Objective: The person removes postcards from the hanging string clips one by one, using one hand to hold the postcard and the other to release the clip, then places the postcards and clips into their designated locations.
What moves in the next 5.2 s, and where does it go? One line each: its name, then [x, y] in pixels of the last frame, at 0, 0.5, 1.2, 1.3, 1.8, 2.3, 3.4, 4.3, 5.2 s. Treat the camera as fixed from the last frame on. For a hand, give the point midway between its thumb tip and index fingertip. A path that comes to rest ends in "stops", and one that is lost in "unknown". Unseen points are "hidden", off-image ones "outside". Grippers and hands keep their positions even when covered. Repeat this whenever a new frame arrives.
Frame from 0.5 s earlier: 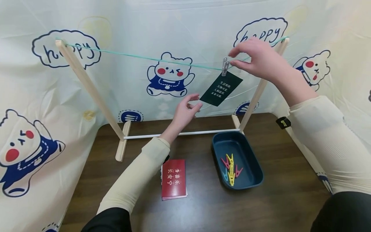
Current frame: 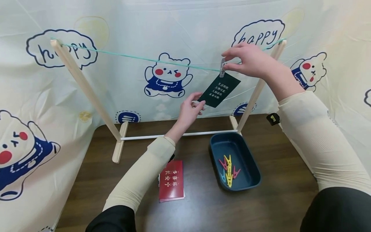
dark green postcard: [219, 90] [223, 93] [221, 92] [221, 91] [218, 90] [216, 91] [201, 102] [193, 127] [178, 154]
clear plastic clip: [223, 68] [224, 70] [225, 70] [225, 70] [224, 65] [222, 60] [226, 81] [226, 124] [227, 145]
left hand: [199, 97] [200, 100] [198, 99] [198, 98] [196, 98] [194, 100] [180, 113] [174, 140] [162, 164]
right hand: [217, 61] [218, 64] [222, 65] [223, 65] [223, 61] [222, 57] [225, 80] [224, 127] [223, 148]

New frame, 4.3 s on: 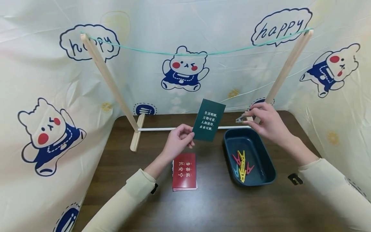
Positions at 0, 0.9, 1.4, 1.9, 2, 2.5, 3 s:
dark green postcard: [209, 120] [192, 147] [187, 156] [185, 165] [184, 167] [185, 171] [184, 172]
clear plastic clip: [242, 119] [242, 140] [242, 150] [242, 154] [242, 155] [247, 161] [253, 172]
left hand: [189, 133] [177, 156] [171, 166] [168, 175] [168, 176] [168, 183] [168, 184]
right hand: [240, 121] [238, 143] [237, 151] [237, 155] [237, 155] [241, 159] [246, 167]

